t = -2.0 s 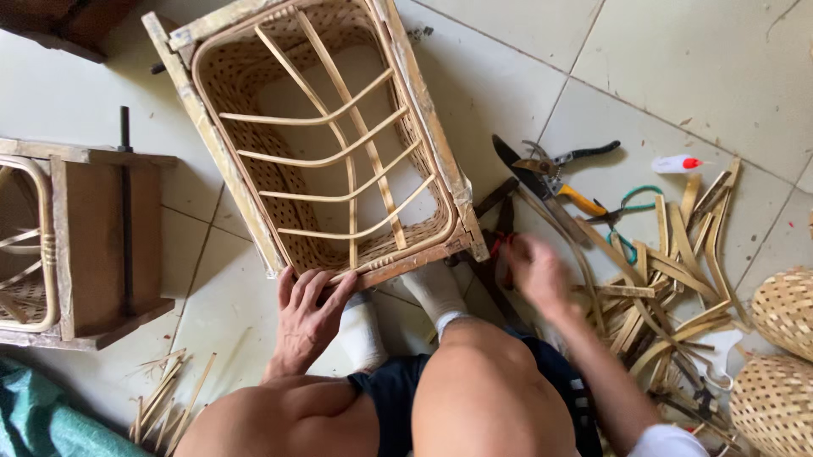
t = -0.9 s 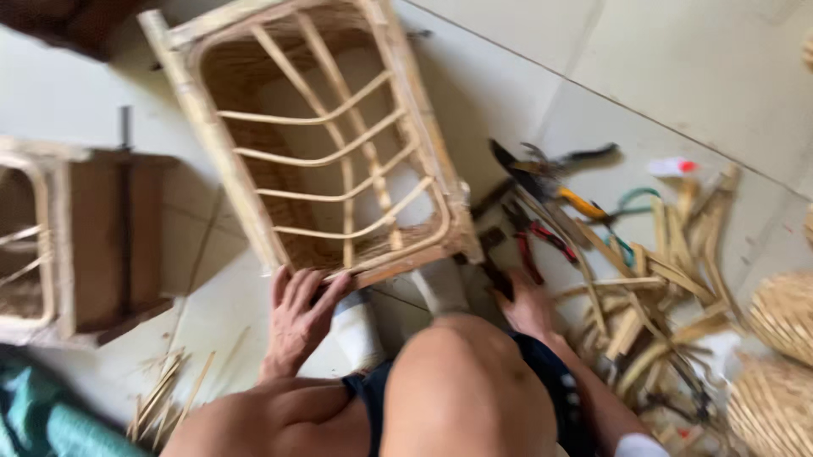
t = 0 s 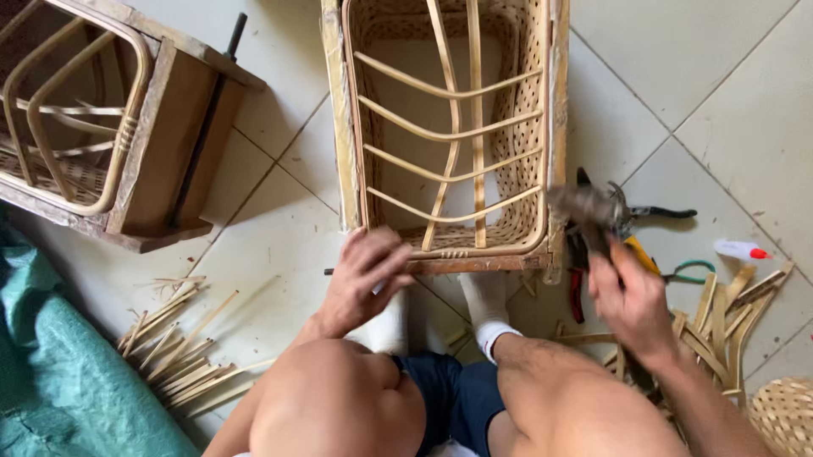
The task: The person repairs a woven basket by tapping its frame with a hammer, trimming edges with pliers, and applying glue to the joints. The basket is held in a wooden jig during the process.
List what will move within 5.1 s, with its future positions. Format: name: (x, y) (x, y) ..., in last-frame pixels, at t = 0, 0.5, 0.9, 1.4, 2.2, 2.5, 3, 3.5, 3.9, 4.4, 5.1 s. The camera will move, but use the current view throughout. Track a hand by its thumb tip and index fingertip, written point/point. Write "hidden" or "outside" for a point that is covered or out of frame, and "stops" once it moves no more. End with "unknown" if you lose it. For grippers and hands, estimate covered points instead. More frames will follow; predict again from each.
hammer with dark handle: (603, 254) (598, 94) outside outside outside (344, 62) (381, 214) (515, 284) (656, 254) (583, 305) (591, 283)
left hand: (407, 278)/(408, 249) (361, 190)/(345, 159) (366, 187)/(348, 155) (356, 156)/(347, 137) (350, 156)/(341, 133) (347, 184)/(336, 157) (363, 263)/(349, 217) (388, 282)/(380, 248) (402, 267)/(425, 245) (400, 218)/(410, 195) outside
right hand: (595, 258)/(592, 229) (589, 97)/(575, 91) outside outside outside (359, 87)/(341, 53) (390, 232)/(370, 192) (521, 297)/(504, 257) (645, 261)/(644, 255) (578, 305)/(588, 291) (487, 2)/outside

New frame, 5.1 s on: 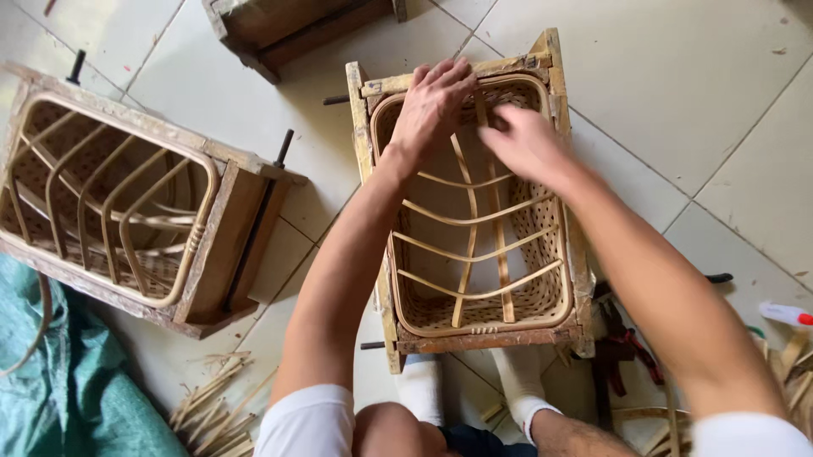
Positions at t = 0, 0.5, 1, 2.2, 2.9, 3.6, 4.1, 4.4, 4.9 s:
hammer with dark handle: (603, 381) hidden hidden hidden hidden (588, 380) (642, 385) (580, 371) (533, 367)
long bamboo bracing strip: (497, 209) (514, 221) (512, 229) (512, 192) stops
left hand: (458, 92)/(475, 69) (452, 101)/(475, 72) (448, 101)/(478, 75) (420, 330)/(426, 307) (424, 344)/(442, 330) (435, 342)/(449, 330) (423, 340)/(452, 326) (422, 342)/(449, 326) (398, 324)/(376, 293)
right hand: (489, 129)/(491, 116) (484, 112)/(479, 107) (484, 115)/(477, 87) (523, 290)/(526, 268) (576, 300)/(585, 274) (569, 381)/(591, 359) (629, 392)/(625, 382) (571, 375)/(561, 337) (532, 371)/(517, 331)

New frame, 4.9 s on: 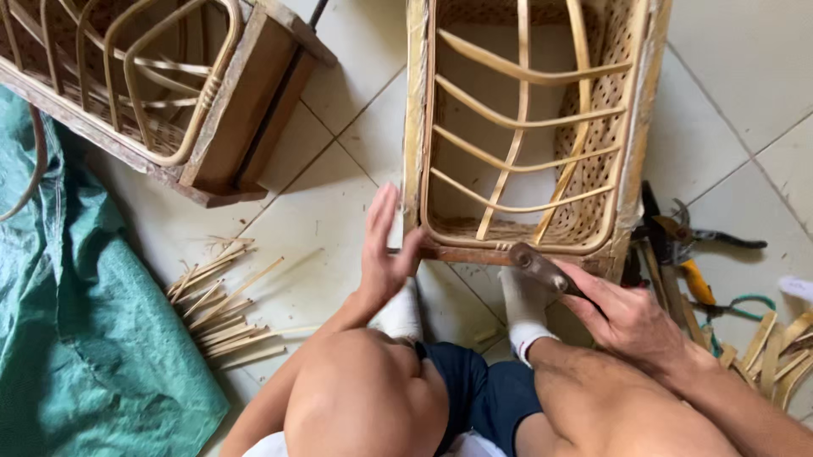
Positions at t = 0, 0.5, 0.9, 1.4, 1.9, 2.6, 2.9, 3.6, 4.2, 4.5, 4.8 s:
hammer with dark handle: (578, 291) (481, 251) (466, 123) (473, 34) (723, 196) (695, 58) (718, 194) (614, 362) (625, 348) stops
pruning shears with yellow and black handles: (686, 245) (686, 245) (686, 245) (686, 245) (686, 245) (686, 245) (686, 245) (686, 245) (735, 221) (764, 206) (764, 206)
left hand: (424, 232)/(406, 194) (379, 208)/(409, 200) (412, 208)/(415, 188) (415, 203)/(414, 180) (458, 263)/(459, 224) (471, 271)/(471, 239) (475, 276)/(470, 239) (476, 269)/(480, 239) (483, 274)/(483, 241) (481, 276)/(482, 244) (481, 271)/(477, 239)
right hand: (564, 300)/(559, 256) (466, 259)/(450, 217) (445, 122)/(433, 96) (439, 23)/(435, 16) (713, 165)/(700, 143) (693, 8)/(681, 7) (712, 185)/(687, 199) (603, 355)/(619, 346) (706, 249)/(719, 238) (631, 282)/(657, 266) (633, 295)/(669, 289)

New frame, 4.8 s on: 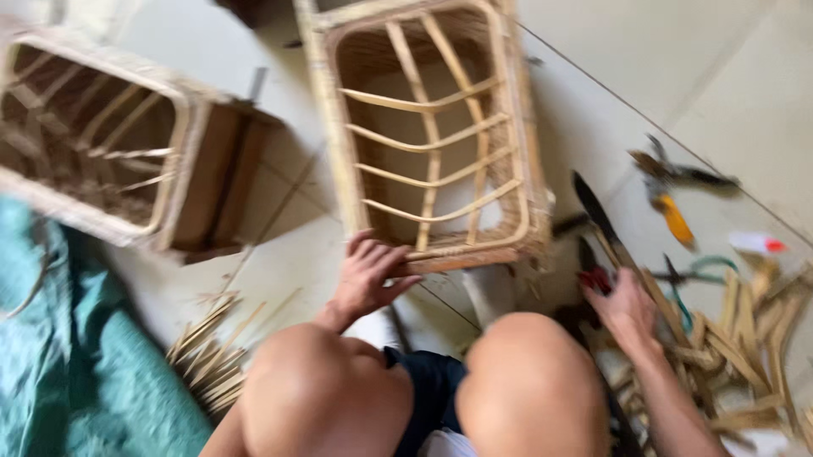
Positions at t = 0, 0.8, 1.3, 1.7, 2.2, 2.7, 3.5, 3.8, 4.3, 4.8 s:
red and black pliers: (594, 277) (463, 170) (405, 63) (388, 61) (385, 50) (375, 83) (388, 74) (444, 50) (429, 51) (431, 54)
left hand: (419, 277)/(408, 248) (405, 157)/(419, 129) (325, 80)/(316, 64) (342, 76)/(328, 53) (343, 72)/(325, 49) (357, 59)/(305, 20) (350, 53)/(303, 14) (374, 36)/(359, 14) (394, 22)/(398, 42) (397, 17)/(398, 41)
right hand: (584, 287)/(616, 276) (448, 187)/(449, 178) (418, 103)/(419, 98) (404, 83)/(400, 79) (410, 69)/(424, 77) (371, 100)/(373, 108) (377, 95)/(385, 102) (437, 78)/(433, 82) (415, 68)/(420, 85) (421, 81)/(418, 90)

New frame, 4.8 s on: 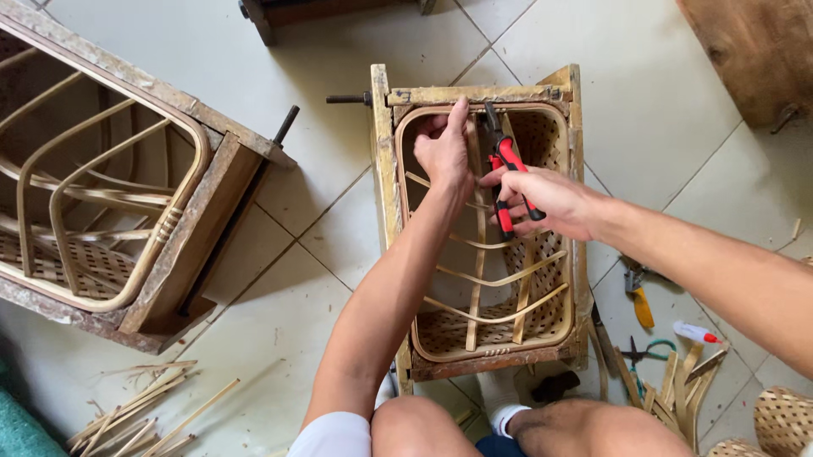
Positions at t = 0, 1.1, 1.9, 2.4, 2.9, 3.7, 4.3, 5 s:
hammer with dark handle: (556, 387) (556, 387) (556, 387) (556, 387) (556, 387) (556, 387) (566, 399) (655, 306)
red and black pliers: (503, 155) (608, 153) (689, 226) (629, 150) (580, 121) (641, 220) (624, 215) (624, 215)
left hand: (460, 101)/(447, 116) (491, 92)/(484, 74) (428, 290)/(420, 256) (420, 286)/(412, 254) (419, 287)/(415, 255) (409, 254)/(401, 251) (408, 257)/(396, 234) (416, 264)/(395, 227)
right hand: (505, 190)/(484, 185) (574, 176)/(548, 180) (607, 247)/(644, 210) (591, 181)/(617, 142) (561, 140)/(577, 105) (608, 242)/(624, 237) (544, 384)/(567, 367) (629, 285)/(622, 281)

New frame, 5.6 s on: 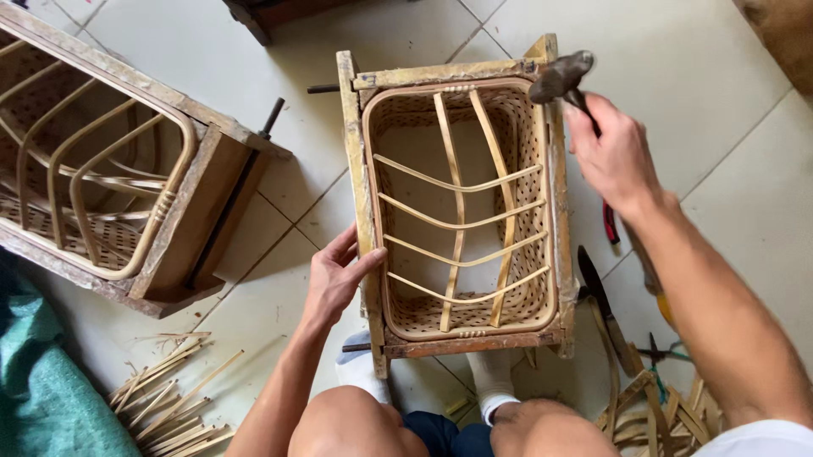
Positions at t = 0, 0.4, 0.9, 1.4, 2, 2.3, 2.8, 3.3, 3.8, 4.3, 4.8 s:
hammer with dark handle: (597, 140) (510, 110) (381, 118) (432, 126) (385, 319) (508, 380) (637, 403) (639, 397) (571, 395) (583, 389) (583, 389)
white glue bottle with red cap: (733, 338) (733, 338) (733, 338) (733, 338) (733, 338) (733, 338) (733, 338) (733, 338) (733, 338) (751, 344) (762, 306)
left hand: (382, 253)/(365, 217) (380, 254)/(362, 218) (372, 250)/(355, 216) (375, 249)/(357, 215) (348, 321)/(366, 307) (383, 347)/(372, 324) (428, 360)/(457, 346) (441, 369)/(461, 354) (436, 378)/(456, 359) (437, 374)/(455, 353) (438, 398)/(447, 358)
right hand: (574, 106)/(568, 112) (494, 84)/(490, 84) (375, 107)/(374, 99) (429, 93)/(432, 87) (389, 306)/(375, 269) (502, 372)/(496, 336) (606, 386)/(606, 372) (615, 381)/(618, 364) (560, 380)/(572, 369) (734, 320)/(762, 333) (736, 291)/(754, 286)

